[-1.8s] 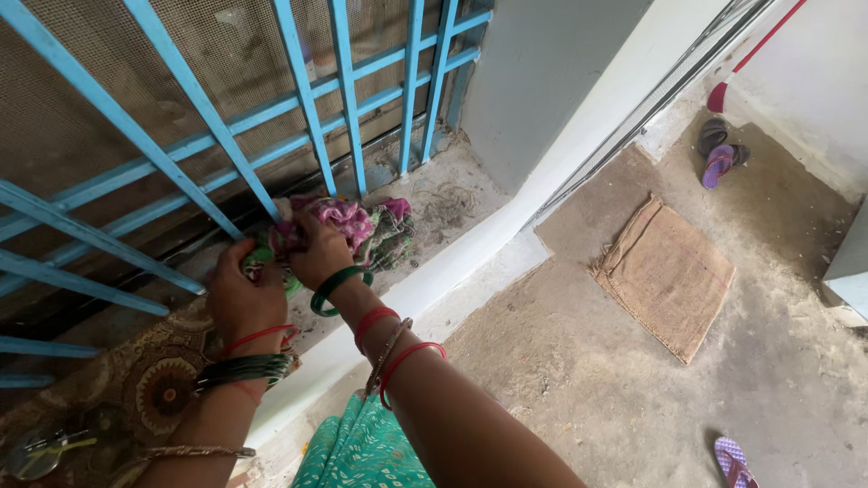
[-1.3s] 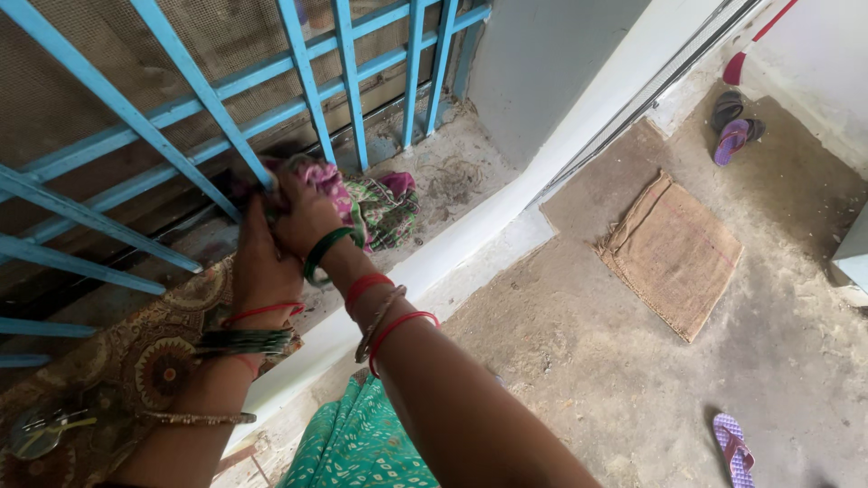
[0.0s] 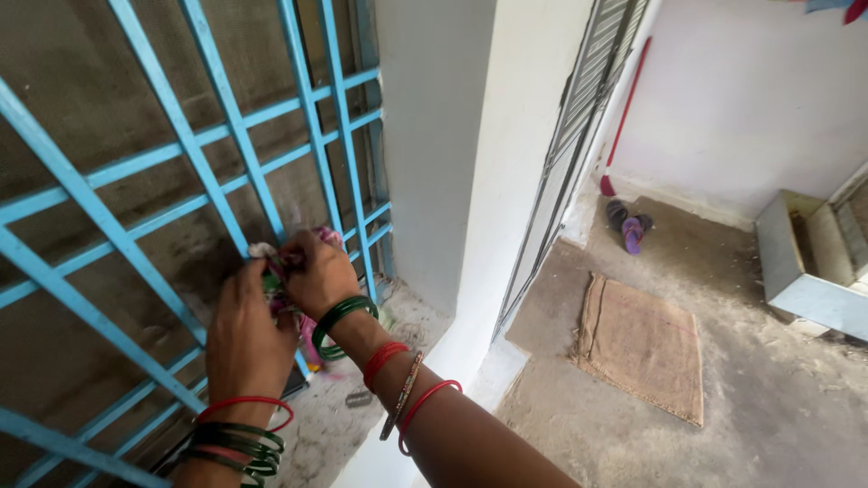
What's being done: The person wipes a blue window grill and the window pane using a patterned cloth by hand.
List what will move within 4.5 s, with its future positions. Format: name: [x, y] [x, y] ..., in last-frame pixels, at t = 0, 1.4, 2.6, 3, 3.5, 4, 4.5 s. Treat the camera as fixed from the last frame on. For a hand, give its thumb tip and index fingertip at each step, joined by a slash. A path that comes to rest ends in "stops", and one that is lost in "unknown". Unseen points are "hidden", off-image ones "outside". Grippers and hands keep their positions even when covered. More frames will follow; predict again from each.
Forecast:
pink and green patterned cloth: [287, 278] [345, 138] [349, 218] [360, 142] [353, 182] [355, 200] [352, 221]
left hand: [288, 301]/[263, 253] [316, 151]/[329, 125] [327, 156]/[329, 107] [326, 159]/[322, 107] [319, 171]/[328, 112] [326, 175]/[328, 120] [334, 169]/[327, 119]
right hand: [280, 255]/[283, 241] [334, 159]/[349, 136] [345, 220]/[360, 195] [365, 153]/[386, 111] [350, 176]/[375, 154] [347, 199]/[358, 186] [346, 231]/[360, 210]

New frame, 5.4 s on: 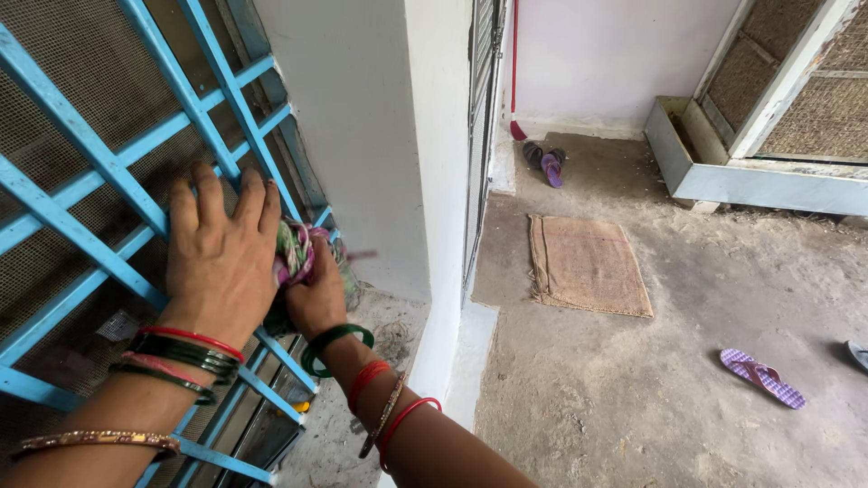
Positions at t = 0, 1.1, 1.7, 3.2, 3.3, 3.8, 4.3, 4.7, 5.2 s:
pink and green patterned cloth: [296, 253] [297, 221] [294, 205] [310, 238] [312, 234] [315, 235] [320, 245] [320, 207] [331, 224]
left hand: [261, 239]/[263, 175] [259, 244]/[262, 171] [257, 238]/[258, 173] [295, 235]/[297, 175] [296, 234]/[302, 179] [296, 247]/[317, 199] [288, 250]/[338, 203] [298, 231]/[350, 205] [300, 239]/[346, 217]
right hand: [274, 265]/[297, 220] [285, 229]/[280, 206] [279, 209]/[270, 184] [301, 249]/[303, 215] [302, 256]/[304, 223] [316, 295]/[315, 264] [308, 303]/[316, 270] [307, 261]/[312, 238] [314, 269]/[320, 244]

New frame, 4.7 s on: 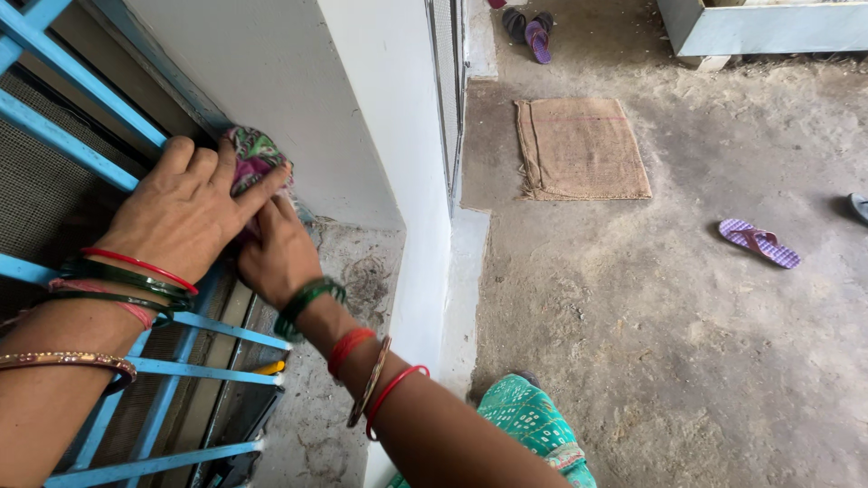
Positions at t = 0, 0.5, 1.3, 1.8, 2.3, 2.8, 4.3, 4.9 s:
pink and green patterned cloth: [255, 163] [274, 183] [294, 230] [292, 231] [297, 232] [293, 228] [273, 215] outside
left hand: [223, 205]/[285, 162] [230, 213]/[287, 175] [208, 220]/[278, 178] [214, 217]/[279, 177] [206, 220]/[273, 176] [210, 229]/[279, 180] [147, 180]/[169, 96] outside
right hand: [252, 235]/[255, 203] [263, 243]/[265, 211] [288, 269]/[303, 237] [278, 270]/[301, 232] [270, 278]/[297, 241] [271, 274]/[286, 231] [142, 214]/[132, 147] outside

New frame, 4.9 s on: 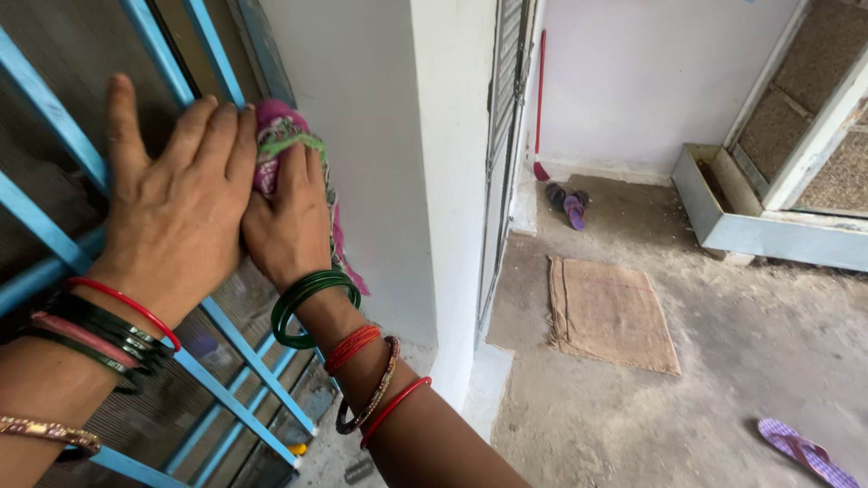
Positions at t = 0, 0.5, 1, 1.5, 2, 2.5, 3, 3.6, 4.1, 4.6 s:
pink and green patterned cloth: [287, 149] [265, 75] [224, 139] [232, 251] [202, 232] hidden hidden hidden hidden hidden
left hand: [228, 177]/[240, 110] [181, 106]/[175, 33] [142, 223]/[128, 127] [159, 312]/[135, 236] [152, 304]/[132, 245] unknown
right hand: [254, 188]/[275, 149] [205, 108]/[238, 62] [204, 172]/[194, 160] [202, 288]/[211, 261] [183, 267]/[169, 232] unknown

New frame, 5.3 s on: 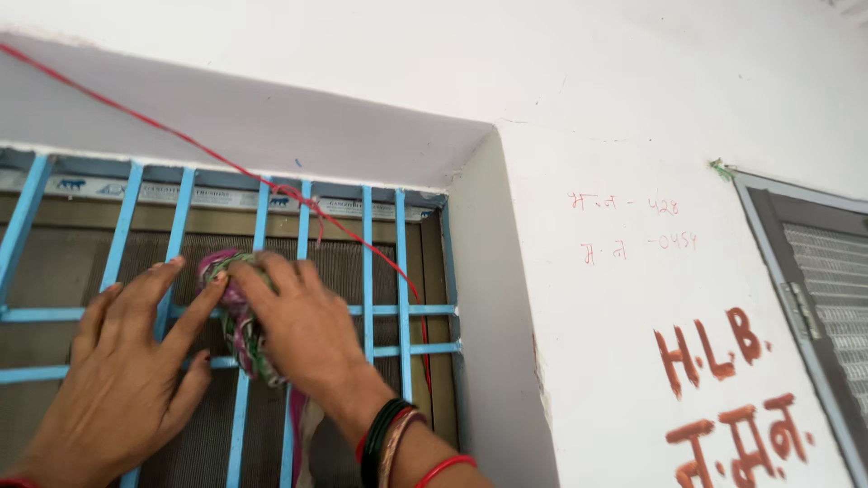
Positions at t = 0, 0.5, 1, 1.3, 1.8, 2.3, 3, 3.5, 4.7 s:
pink and green patterned cloth: [241, 309] [311, 262] [302, 266] [282, 216] [289, 227] [291, 247] [293, 292] [273, 367] [226, 285]
left hand: [205, 359]/[210, 276] [295, 287]/[285, 221] [293, 286]/[262, 229] [281, 291]/[248, 231] [271, 300]/[249, 235] [274, 301]/[260, 237] [261, 314]/[264, 254] [215, 326]/[214, 260] [179, 342]/[177, 260]
right hand: [279, 327]/[240, 271] [326, 307]/[317, 256] [308, 293]/[293, 260] [294, 234]/[277, 202] [298, 242]/[280, 212] [296, 250]/[291, 223] [293, 334]/[282, 305] [278, 246]/[277, 231] [232, 227]/[209, 199]

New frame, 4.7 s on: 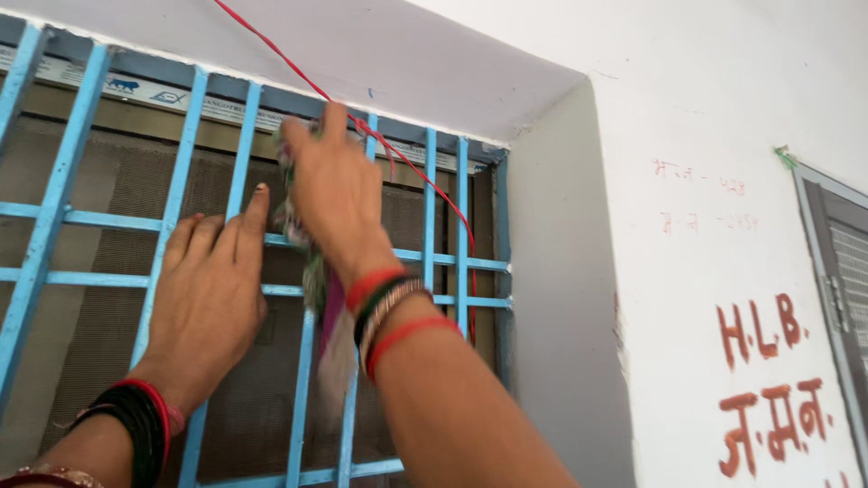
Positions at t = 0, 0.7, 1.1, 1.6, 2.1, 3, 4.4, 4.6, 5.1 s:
pink and green patterned cloth: [298, 224] [291, 351] [273, 237] [263, 268] [307, 284] [390, 272] [428, 302] [443, 246] [440, 236]
left hand: [248, 276]/[257, 190] [238, 260]/[237, 191] [223, 255]/[210, 174] [224, 253]/[208, 177] [270, 252]/[272, 185] [391, 251]/[397, 189] [420, 255]/[431, 218] [418, 248]/[422, 212] [428, 254]/[433, 201]
right hand: [310, 163]/[291, 129] [259, 205]/[267, 189] [294, 222]/[287, 176] [262, 221]/[259, 217] [322, 272]/[301, 217] [395, 180]/[404, 140] [440, 317]/[433, 278] [449, 249]/[443, 216] [457, 230]/[455, 190]

